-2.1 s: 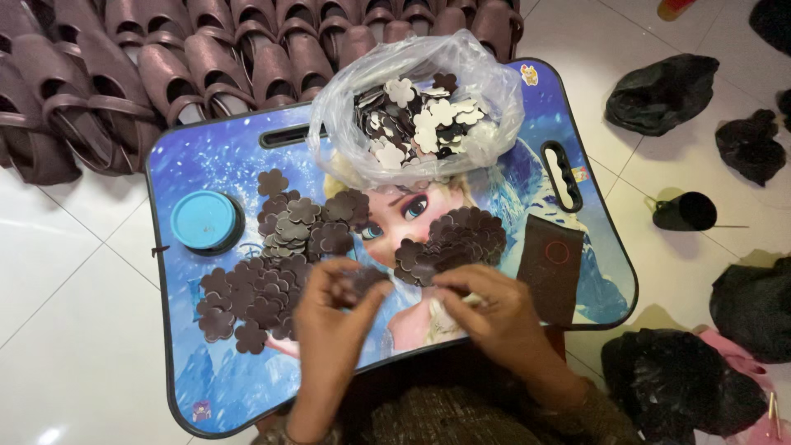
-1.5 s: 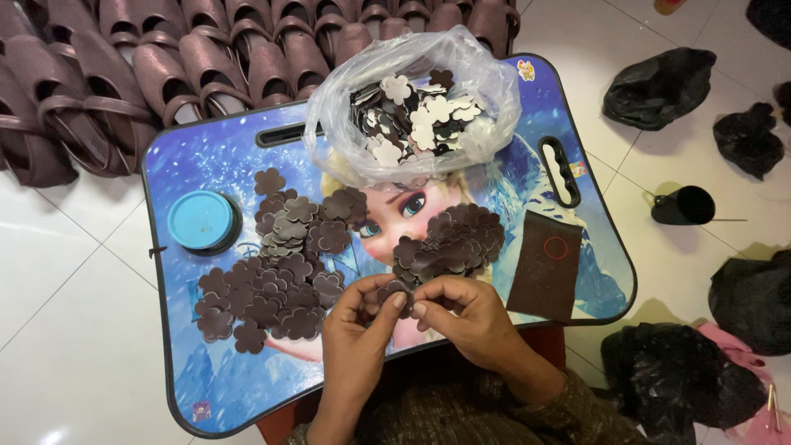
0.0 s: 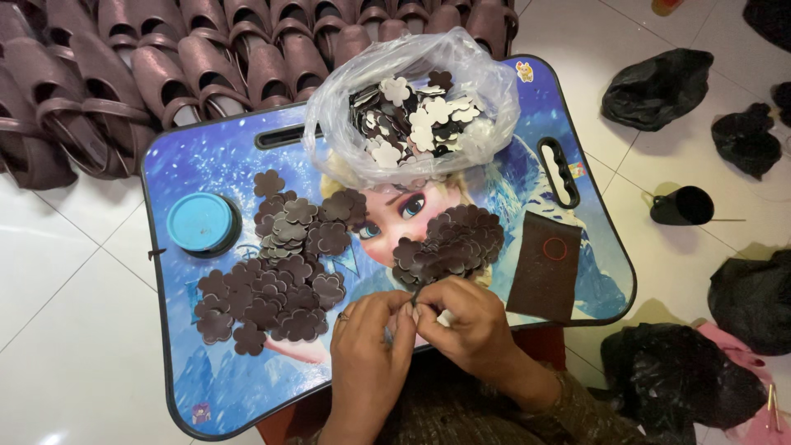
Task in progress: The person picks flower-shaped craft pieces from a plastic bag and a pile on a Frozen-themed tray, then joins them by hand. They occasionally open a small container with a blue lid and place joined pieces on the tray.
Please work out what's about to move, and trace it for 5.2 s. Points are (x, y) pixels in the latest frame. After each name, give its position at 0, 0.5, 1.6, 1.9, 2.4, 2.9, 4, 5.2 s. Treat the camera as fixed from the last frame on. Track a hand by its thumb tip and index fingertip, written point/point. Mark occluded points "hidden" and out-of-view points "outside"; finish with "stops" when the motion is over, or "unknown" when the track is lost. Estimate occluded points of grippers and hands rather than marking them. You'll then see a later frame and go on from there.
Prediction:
brown flower cutout: hidden hidden hidden hidden (405, 288) (410, 294) (417, 299) (451, 264)
left hand: (409, 310)/(405, 300) (398, 300)/(402, 297) (335, 242)/(312, 217) (319, 246)/(312, 234) (385, 292)/(387, 278) (405, 305)/(398, 292) (410, 311)/(409, 307) (335, 278)/(332, 275)
right hand: (420, 312)/(427, 305) (424, 295)/(416, 290) (501, 251)/(499, 235) (469, 267)/(464, 251) (422, 300)/(416, 291) (421, 307)/(419, 296) (426, 307)/(428, 302) (467, 272)/(468, 268)

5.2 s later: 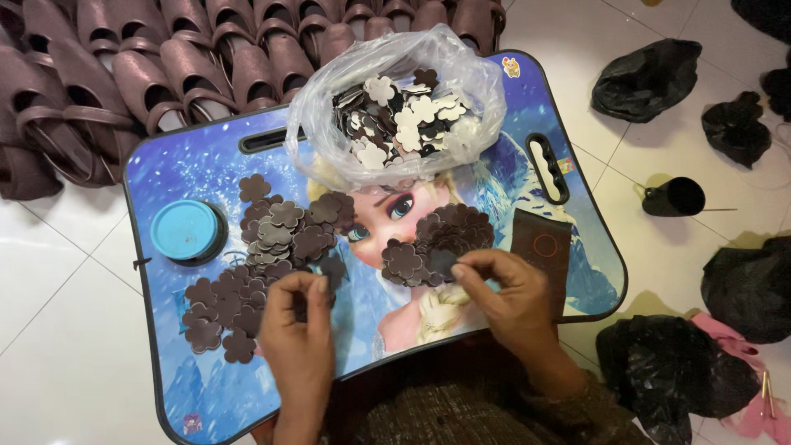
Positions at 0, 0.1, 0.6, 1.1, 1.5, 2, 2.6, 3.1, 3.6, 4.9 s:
brown flower cutout: hidden hidden hidden hidden hidden (394, 282) (401, 295) (403, 286) (409, 295) (472, 218)
left hand: (327, 281)/(323, 278) (332, 280)/(326, 278) (330, 256)/(315, 235) (324, 257)/(309, 243) (309, 256)/(302, 246) (386, 297)/(385, 284) (393, 305)/(391, 293) (398, 301)/(393, 292) (400, 309)/(397, 304) (354, 262)/(344, 262)
right hand: (459, 270)/(461, 266) (462, 269)/(469, 258) (460, 265)/(466, 247) (435, 286)/(438, 269) (418, 300)/(420, 286) (404, 292)/(403, 278) (408, 297)/(407, 289) (412, 297)/(414, 287) (415, 305)/(418, 300) (488, 245)/(491, 226)

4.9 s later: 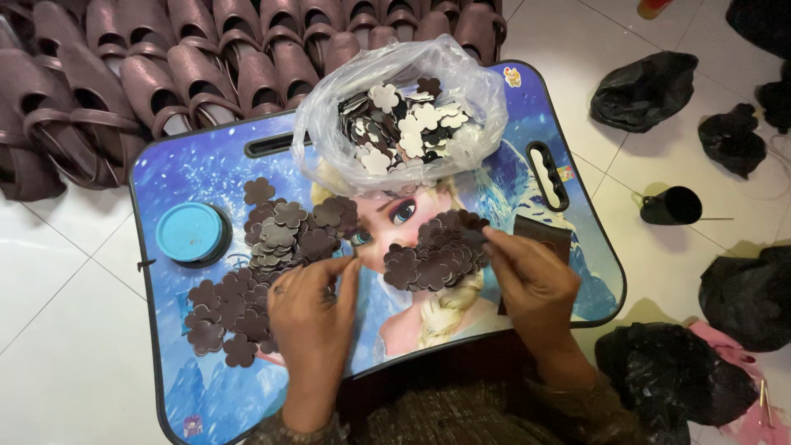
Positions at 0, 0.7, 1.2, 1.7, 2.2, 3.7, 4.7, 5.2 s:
large pile of brown flower cutouts: (262, 276) (262, 276) (265, 288) (271, 307) (295, 289) (253, 318) (253, 332) (226, 329)
left hand: (356, 266)/(346, 266) (317, 240)/(300, 224) (271, 305)/(197, 294) (327, 336)/(218, 284) (335, 324)/(226, 279) (230, 315)/(173, 290) (300, 366)/(213, 292) (250, 331)/(190, 300)
right hand: (489, 251)/(491, 232) (462, 272)/(459, 254) (291, 270)/(279, 234) (270, 282)/(271, 240) (364, 227)/(334, 206) (263, 301)/(273, 242) (298, 398)/(259, 287) (252, 382)/(233, 294)

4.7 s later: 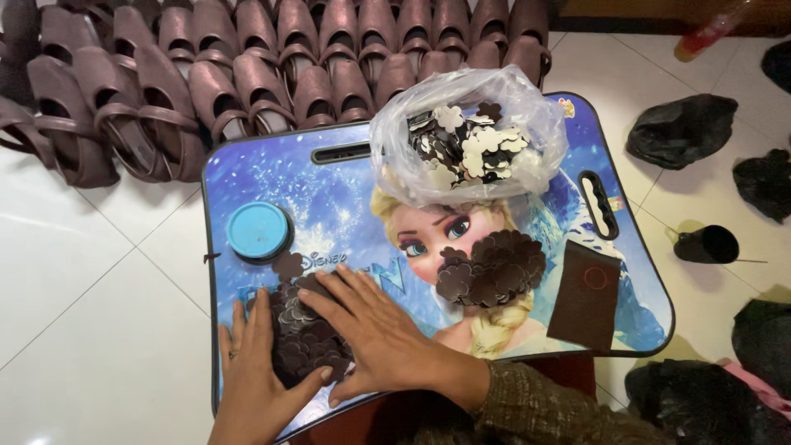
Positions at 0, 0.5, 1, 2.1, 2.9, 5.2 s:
clear plastic bag of flower cutouts: (466, 140) (466, 140) (466, 140) (466, 140) (464, 139) (363, 162)
round blue lid: (257, 230) (257, 230) (257, 230) (257, 230) (257, 230) (401, 285)
small clear glue container: (261, 235) (261, 235) (261, 235) (261, 235) (261, 235) (401, 291)
large pile of brown flower cutouts: (304, 331) (277, 326) (310, 302) stops
small pile of dark brown flower cutouts: (491, 269) (491, 269) (491, 269) (451, 280) (419, 299) (459, 286)
left hand: (333, 372)/(258, 289) (288, 331)/(234, 295) (232, 324)/(181, 303) (451, 297)/(452, 266) (488, 307)/(465, 259) (424, 323)/(358, 227)
right hand: (332, 403)/(306, 288) (288, 382)/(279, 293) (398, 328)/(390, 280) (562, 296)/(572, 252) (425, 224)/(421, 186) (594, 443)/(570, 411)

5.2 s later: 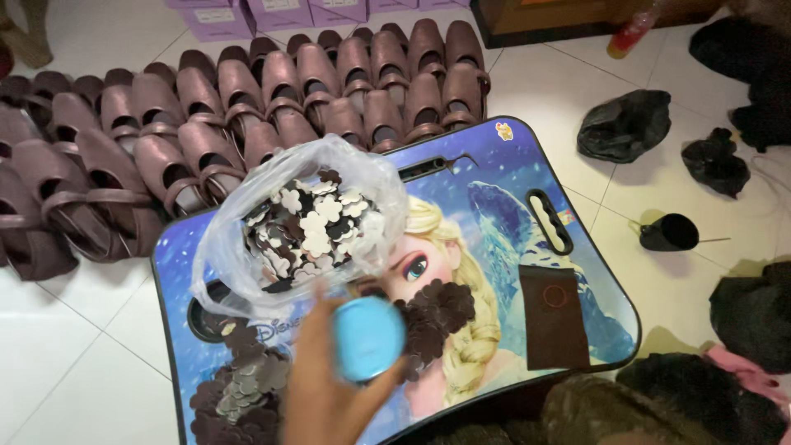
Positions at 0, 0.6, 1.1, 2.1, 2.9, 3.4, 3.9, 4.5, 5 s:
round blue lid: (366, 337) (474, 246) (466, 249) (478, 255) (538, 183) (557, 271) stops
small clear glue container: (366, 344) (473, 251) (464, 255) (473, 259) (479, 256) (470, 240) (477, 251) stops
left hand: (400, 366)/(316, 285) (476, 286)/(422, 198) (455, 283)/(408, 197) (471, 285)/(462, 233) (476, 295)/(465, 238) (472, 272)/(451, 210) (292, 254)/(288, 248) (327, 247)/(314, 229) (292, 232)/(293, 219)
right hand: outside (477, 274)/(473, 225) (451, 288)/(443, 239) (480, 289)/(460, 231) (559, 169)/(540, 183) (573, 250)/(557, 242) (551, 260)/(553, 231) (515, 288)/(517, 258) (500, 303)/(501, 271)

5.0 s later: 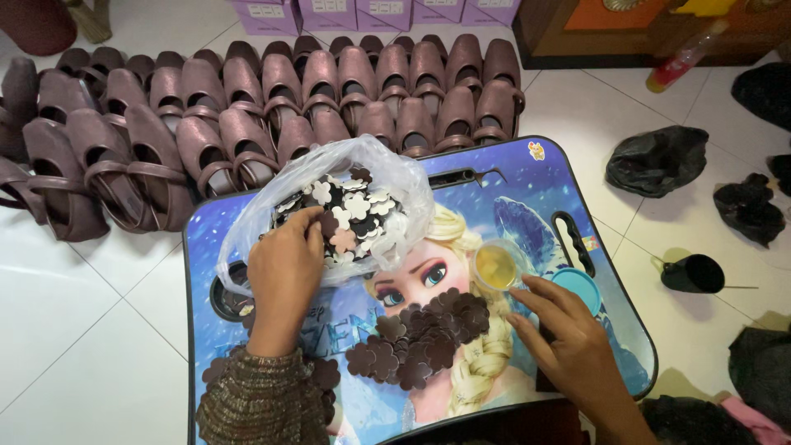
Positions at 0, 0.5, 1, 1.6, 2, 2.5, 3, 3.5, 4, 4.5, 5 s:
brown flower cutout: (326, 224) (315, 222) (456, 331) (520, 321) hidden hidden hidden hidden hidden hidden hidden
left hand: (315, 225)/(317, 212) (302, 218)/(306, 202) (436, 328)/(430, 286) (397, 319)/(390, 296) (420, 359)/(409, 331) (392, 333)/(388, 311) (495, 366)/(487, 330) (455, 345)/(451, 331) (442, 344)/(443, 332) (447, 345)/(441, 321) (451, 352)/(441, 316)
right hand: (512, 321)/(516, 289) (511, 321)/(515, 290) (471, 336)/(465, 339) (525, 334)/(533, 326) (510, 330)/(513, 299) (477, 303)/(486, 268) (486, 306)/(497, 273) (503, 334)/(523, 318) (530, 359)/(513, 349) (522, 337)/(500, 327) (496, 362)/(479, 344)

